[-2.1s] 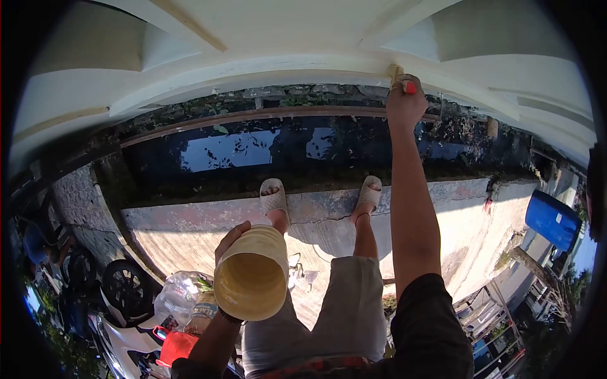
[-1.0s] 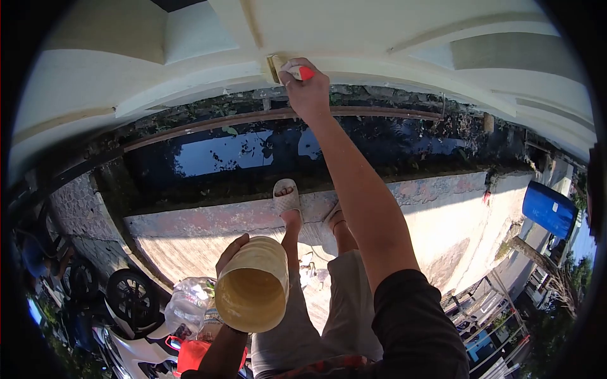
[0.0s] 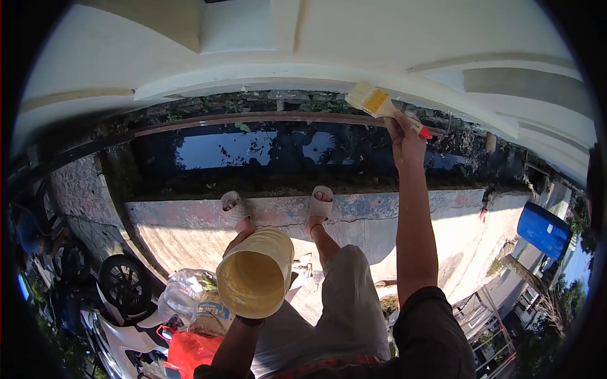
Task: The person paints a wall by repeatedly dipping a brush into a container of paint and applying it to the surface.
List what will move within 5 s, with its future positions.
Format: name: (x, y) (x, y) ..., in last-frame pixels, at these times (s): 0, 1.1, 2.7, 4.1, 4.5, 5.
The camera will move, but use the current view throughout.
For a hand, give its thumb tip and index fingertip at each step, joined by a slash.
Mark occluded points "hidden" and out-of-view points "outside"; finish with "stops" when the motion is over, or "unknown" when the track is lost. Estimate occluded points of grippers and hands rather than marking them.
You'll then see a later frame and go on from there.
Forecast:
wooden paintbrush with red tip: (385, 107) (225, 83) (221, 83) (156, 106) (164, 113) (153, 150)
cut plastic bottle paint container: (255, 274) (144, 246) hidden hidden hidden (118, 231)
left hand: (297, 274)/(253, 233) (170, 257)/(147, 215) unknown
right hand: (400, 116)/(403, 113) (221, 94)/(219, 85) (217, 84)/(219, 80) (153, 109)/(155, 105) (165, 118)/(161, 114) (155, 157)/(156, 154)

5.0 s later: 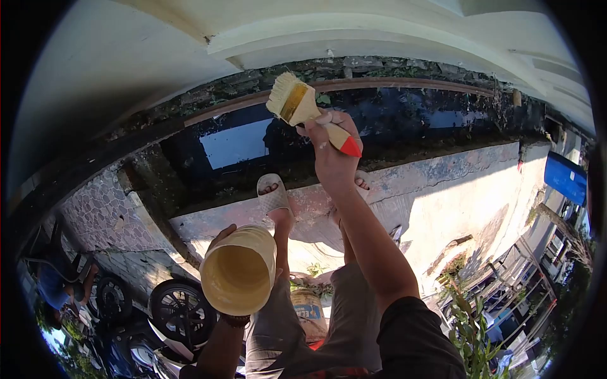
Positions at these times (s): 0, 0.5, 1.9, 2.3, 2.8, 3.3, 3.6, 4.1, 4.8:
wooden paintbrush with red tip: (308, 112) (384, 96) (344, 143) (344, 144) (335, 151) (338, 134) (338, 126) (340, 129) (331, 136)
cut plastic bottle paint container: (240, 271) (322, 119) (337, 116) (334, 117) (331, 121) (325, 102) (323, 104) (320, 107) (312, 102)
left hand: (281, 265)/(233, 222) (333, 135)/(311, 102) (348, 118)/(314, 103) (345, 116)/(310, 103) (341, 120)/(311, 101) (336, 126)/(314, 91) unknown
right hand: (312, 124)/(319, 117) (425, 88)/(406, 83) (343, 145)/(357, 133) (348, 146)/(359, 135) (353, 151)/(350, 142) (357, 142)/(352, 141) (354, 135)/(348, 134) (352, 126)/(356, 115) (354, 142)/(345, 144)

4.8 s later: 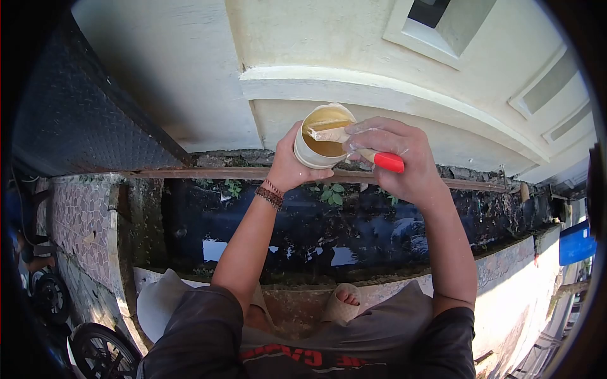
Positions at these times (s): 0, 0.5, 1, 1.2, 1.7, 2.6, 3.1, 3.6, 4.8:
wooden paintbrush with red tip: (340, 135) (349, 132) (401, 113) (441, 126) (419, 151) (424, 133) (420, 128) (423, 131) (297, 116)
cut plastic bottle paint container: (323, 138) (329, 140) (327, 150) (336, 130) (308, 107) (240, 162) (236, 161) (218, 170) (173, 171)
left hand: (334, 174)/(321, 124) (335, 175)/(323, 125) (336, 182)/(326, 129) (345, 173)/(339, 124) (329, 158)/(309, 107) (263, 205)/(237, 157) (262, 206)/(234, 154) (243, 213)/(218, 165) (200, 222)/(180, 171)
right hand: (368, 155)/(356, 141) (363, 150)/(360, 131) (420, 110)/(421, 102) (458, 135)/(458, 130) (430, 163)/(429, 158) (409, 141)/(418, 137) (387, 128)/(398, 122) (415, 137)/(419, 135) (305, 129)/(308, 126)

